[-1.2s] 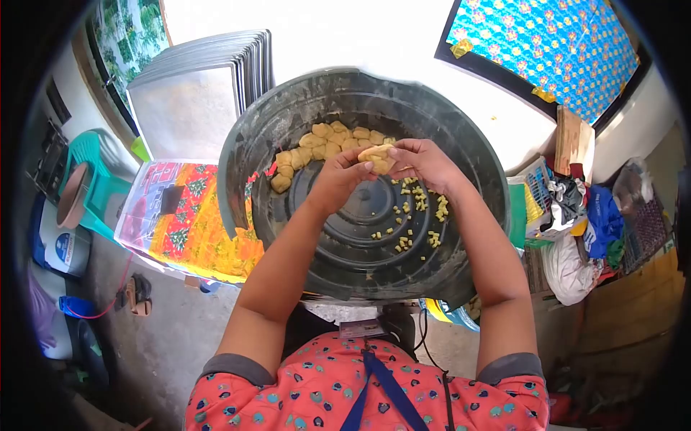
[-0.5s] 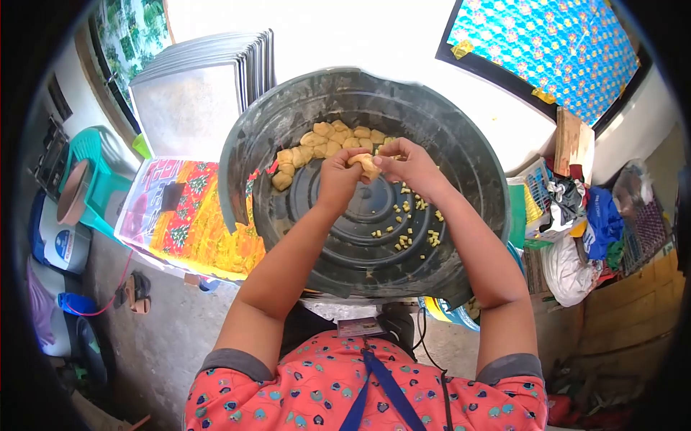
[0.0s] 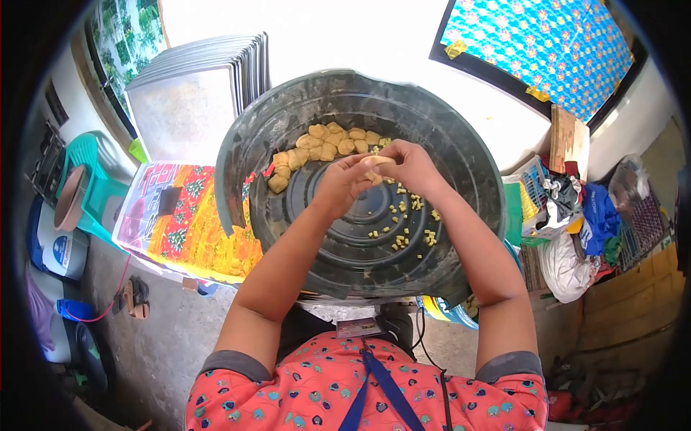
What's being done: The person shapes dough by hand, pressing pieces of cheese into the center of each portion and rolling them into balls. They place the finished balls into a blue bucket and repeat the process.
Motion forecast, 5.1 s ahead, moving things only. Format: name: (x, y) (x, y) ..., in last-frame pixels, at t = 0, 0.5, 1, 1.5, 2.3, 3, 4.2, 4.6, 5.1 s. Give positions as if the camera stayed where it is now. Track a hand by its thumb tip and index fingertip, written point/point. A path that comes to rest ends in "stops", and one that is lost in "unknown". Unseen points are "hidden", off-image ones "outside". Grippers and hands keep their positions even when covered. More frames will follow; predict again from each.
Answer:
cheese-filled dough ball: (375, 167) (377, 159) (374, 158) (374, 154) (376, 164) (388, 170) (521, 208) hidden hidden
left hand: (370, 164)/(375, 159) (376, 167)/(375, 153) (372, 166)/(374, 150) (356, 153)/(369, 142) (369, 163)/(374, 155) (379, 169)/(385, 167) (344, 160)/(351, 172) (356, 172)/(351, 184) (316, 153)/(319, 144)
right hand: (377, 169)/(383, 160) (382, 168)/(382, 161) (377, 172)/(385, 162) (379, 169)/(381, 156) (384, 170)/(380, 158) (390, 165)/(388, 162) (523, 199)/(520, 200) (520, 219)/(525, 217) (436, 158)/(445, 132)

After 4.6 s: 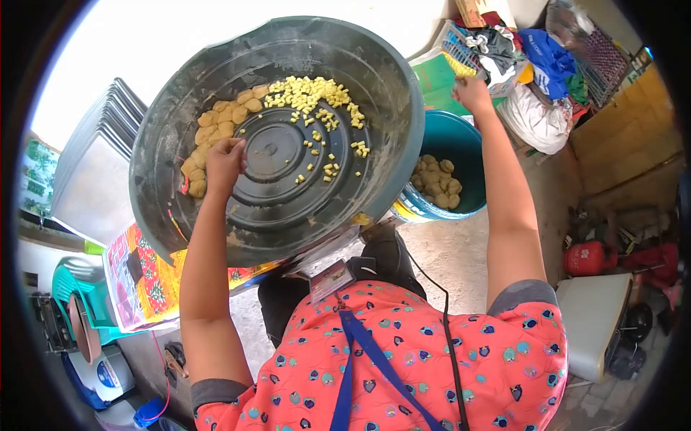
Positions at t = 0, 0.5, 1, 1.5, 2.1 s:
left hand: (238, 136)/(244, 149) (201, 143)/(202, 134) (216, 157)/(198, 143) (234, 141)/(226, 123) (227, 123)/(225, 123)
right hand: (450, 86)/(456, 81) (306, 73)/(306, 43) (322, 91)/(318, 65) (317, 101)/(312, 78) (324, 100)/(321, 81)

